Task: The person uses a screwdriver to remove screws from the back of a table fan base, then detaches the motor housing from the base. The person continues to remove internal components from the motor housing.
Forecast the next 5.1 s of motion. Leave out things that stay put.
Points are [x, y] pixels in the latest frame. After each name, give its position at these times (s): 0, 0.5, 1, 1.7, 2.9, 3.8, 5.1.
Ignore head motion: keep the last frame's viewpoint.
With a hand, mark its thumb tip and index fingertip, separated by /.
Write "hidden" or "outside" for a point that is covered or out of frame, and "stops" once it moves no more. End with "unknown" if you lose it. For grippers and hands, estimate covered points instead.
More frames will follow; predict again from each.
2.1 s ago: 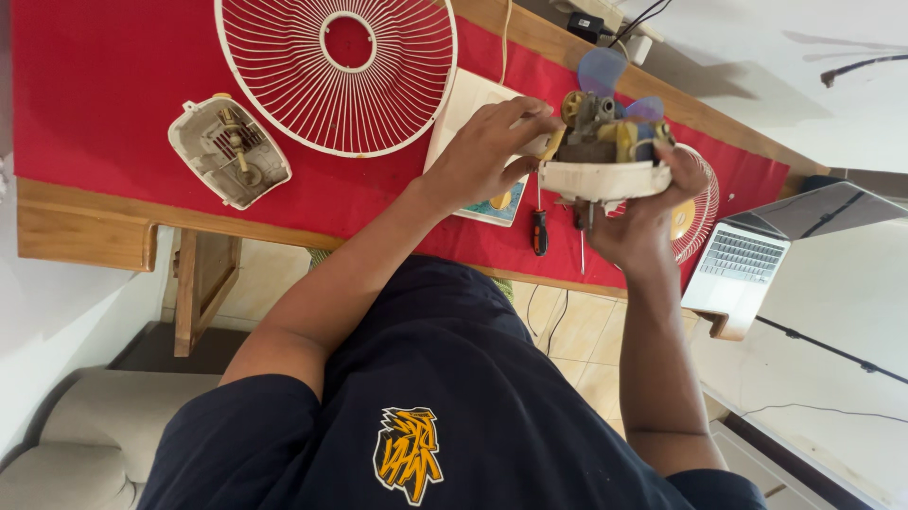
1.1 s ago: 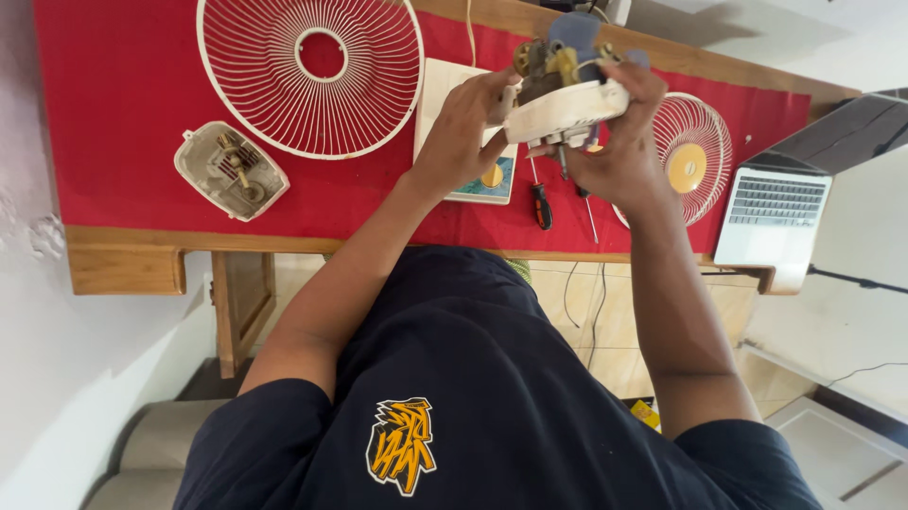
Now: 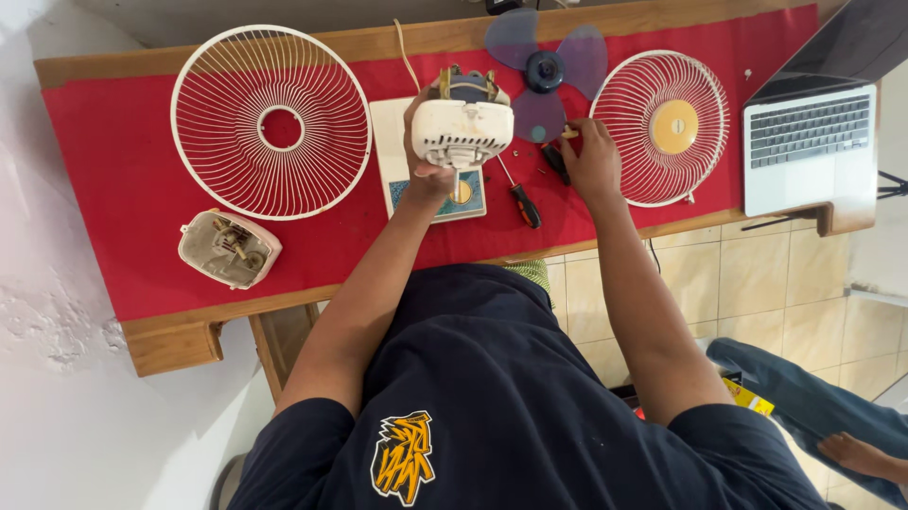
white table fan body (motor head and base): [457, 139] [443, 126] [405, 139] [416, 146] [425, 148] [429, 146] [437, 149]
bolt with yellow knob: [569, 133] [601, 135] [474, 170] [453, 163] [452, 169] [455, 164] hidden
left hand: [422, 168]/[437, 88] [404, 115]/[430, 88] [326, 95]/[404, 84] [344, 109]/[424, 101] [362, 115]/[440, 118] [369, 109]/[440, 115] [375, 76]/[404, 66]
right hand: [562, 138]/[572, 121] [608, 138]/[611, 133] [476, 181]/[481, 164] [458, 174]/[460, 154] [459, 177]/[464, 172] [459, 170]/[467, 176] [420, 223]/[400, 185]

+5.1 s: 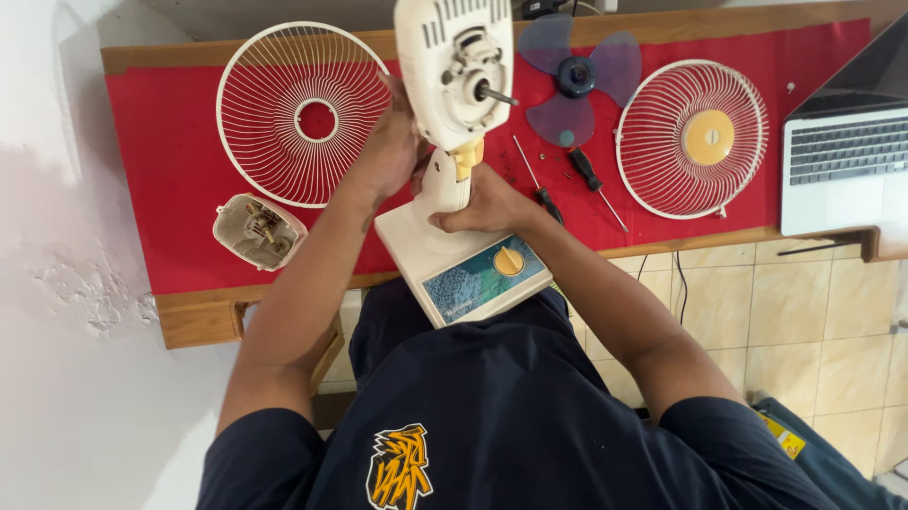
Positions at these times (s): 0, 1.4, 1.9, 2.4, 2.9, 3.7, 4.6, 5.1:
white table fan body (motor head and base): [457, 153] [448, 153] [438, 152] [466, 145] [469, 142] [478, 147] stops
small metal screw: hidden hidden hidden [548, 159] [536, 196] [505, 151] stops
left hand: [399, 81]/[429, 72] [431, 129]/[417, 82] [416, 126]/[397, 87] [455, 119]/[433, 80] [464, 113]/[438, 75] [482, 120]/[456, 79] [487, 121]/[460, 81] [491, 122]/[463, 80]
right hand: [437, 225]/[419, 187] [434, 219]/[429, 169] [551, 171]/[558, 158] [553, 162]/[560, 163] [523, 213]/[540, 196] [500, 162]/[514, 154] [496, 158]/[505, 152] [497, 158]/[508, 141]

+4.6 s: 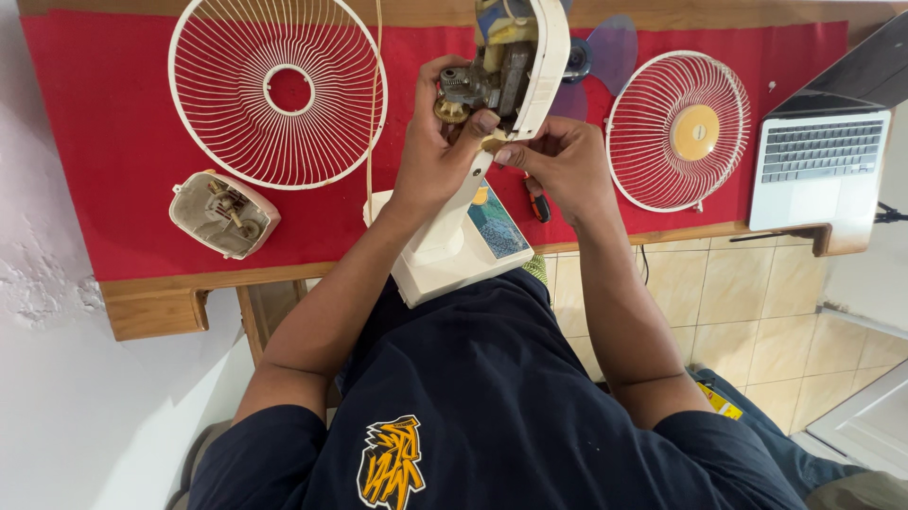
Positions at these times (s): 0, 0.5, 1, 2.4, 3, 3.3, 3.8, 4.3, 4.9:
black and orange screwdriver: [536, 195] [536, 195] [536, 195] [586, 219] [588, 221] [585, 223] [571, 232] [569, 237] [566, 223]
left hand: [495, 112]/[466, 63] [500, 113]/[470, 63] [487, 114]/[460, 62] [492, 130]/[447, 65] [497, 134]/[454, 68] [499, 133]/[455, 68] [507, 138]/[464, 73] [509, 139]/[468, 77] [500, 133]/[458, 68]
right hand: [499, 151]/[508, 144] [500, 151]/[512, 133] [527, 157]/[540, 158] [586, 225]/[598, 205] [589, 227]/[597, 205] [586, 230]/[599, 204] [575, 263]/[604, 236] [583, 279]/[617, 238] [574, 264]/[599, 230]

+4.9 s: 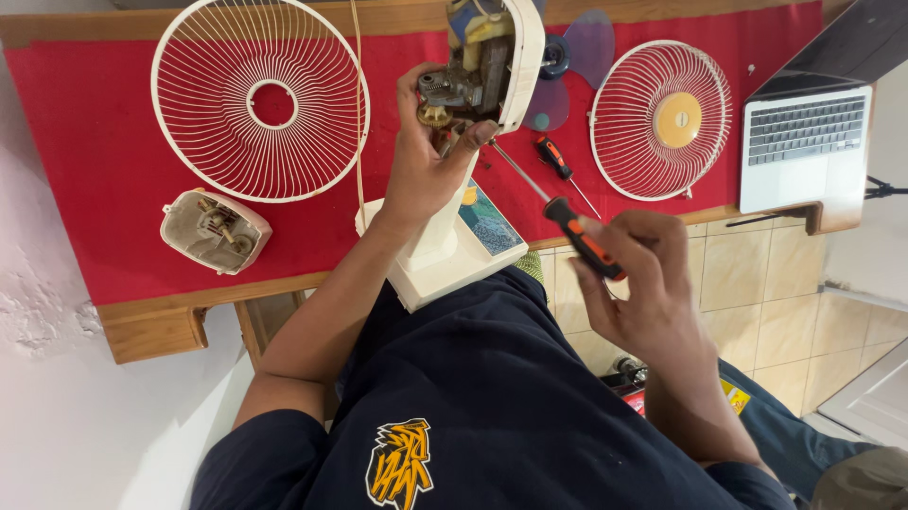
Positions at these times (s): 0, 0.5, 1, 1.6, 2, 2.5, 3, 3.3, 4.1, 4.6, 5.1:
black and orange screwdriver: [560, 213] [561, 212] [570, 208] [566, 207] [570, 200] [566, 202] [574, 202] [566, 215] [580, 200] [575, 201] [577, 208]
right hand: [571, 254]/[593, 218] [570, 254]/[592, 216] [576, 238]/[619, 211] [578, 230]/[588, 208] [586, 223]/[615, 200] [582, 225]/[627, 236] [596, 222]/[621, 207] [577, 252]/[611, 228] [611, 206]/[621, 216] [609, 204]/[620, 226] [605, 206]/[612, 207]

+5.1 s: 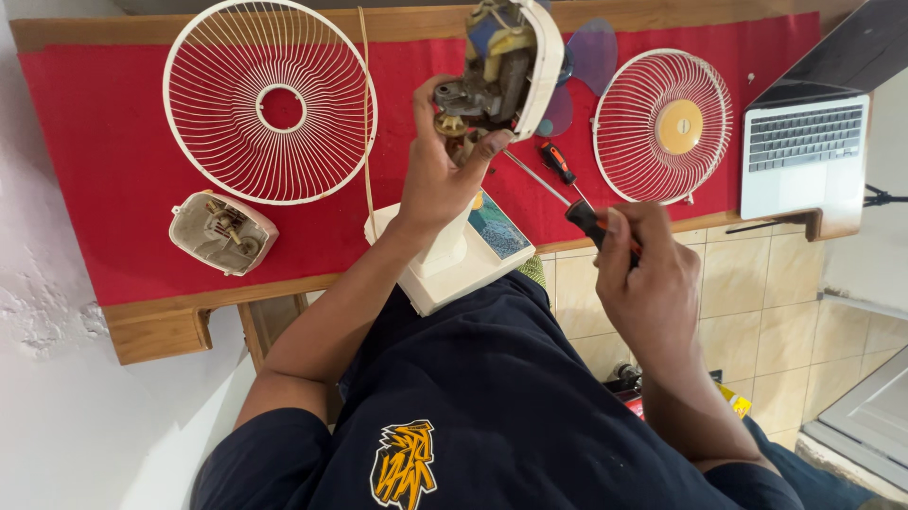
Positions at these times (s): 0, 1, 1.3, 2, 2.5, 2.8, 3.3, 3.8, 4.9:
white table fan body (motor head and base): [480, 136] [477, 135] [477, 137] [469, 134] [468, 134] [470, 133] [473, 136] [464, 129] [460, 130]
left hand: [506, 136]/[458, 82] [501, 132]/[453, 81] [502, 133]/[456, 82] [492, 128]/[445, 78] [493, 129]/[444, 77] [495, 131]/[449, 81] [499, 131]/[451, 80] [490, 124]/[440, 78] [483, 127]/[436, 79]
right hand: [608, 214]/[615, 215] [589, 224]/[609, 235] [588, 240]/[632, 213] [593, 233]/[634, 226] [589, 234]/[626, 220] [619, 213]/[625, 219] [612, 212]/[630, 205] [607, 223]/[629, 220] [610, 217]/[631, 225]

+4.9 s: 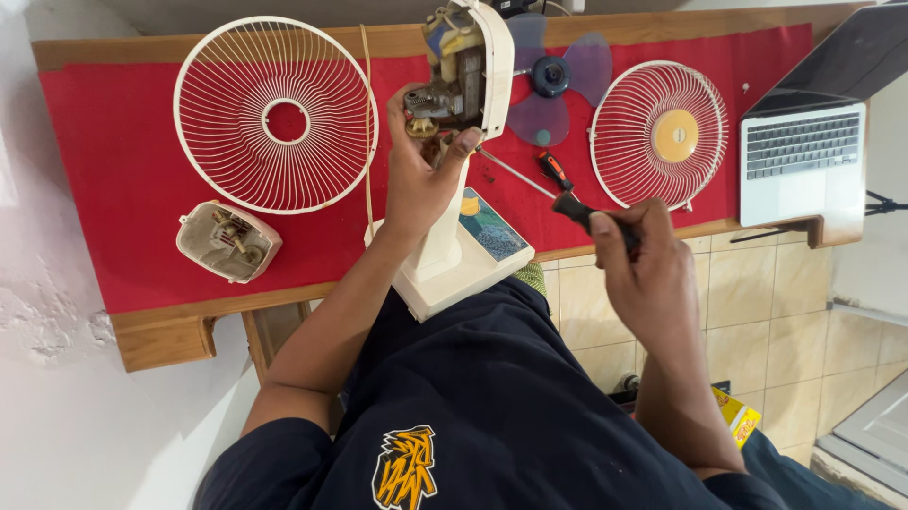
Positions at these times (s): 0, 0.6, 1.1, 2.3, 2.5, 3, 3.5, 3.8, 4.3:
white table fan body (motor head and base): [451, 139] [452, 147] [477, 135] [500, 168] [505, 158] [512, 162] [489, 141] [494, 148] [462, 143]
black and orange screwdriver: [566, 205] [533, 193] [524, 199] stops
left hand: [472, 135]/[428, 90] [444, 125]/[421, 88] [476, 125]/[446, 71] [492, 183]/[465, 124] [492, 172]/[467, 126] [508, 203]/[486, 165] [487, 183]/[469, 151] [491, 187]/[473, 157] [474, 182]/[448, 158]
right hand: [600, 221]/[621, 228] [526, 205]/[544, 203] [539, 192]/[558, 182] [510, 192]/[544, 95] [528, 170]/[561, 77] [536, 173]/[567, 88] [519, 171]/[532, 53] [528, 161]/[520, 47] [475, 169]/[517, 48]

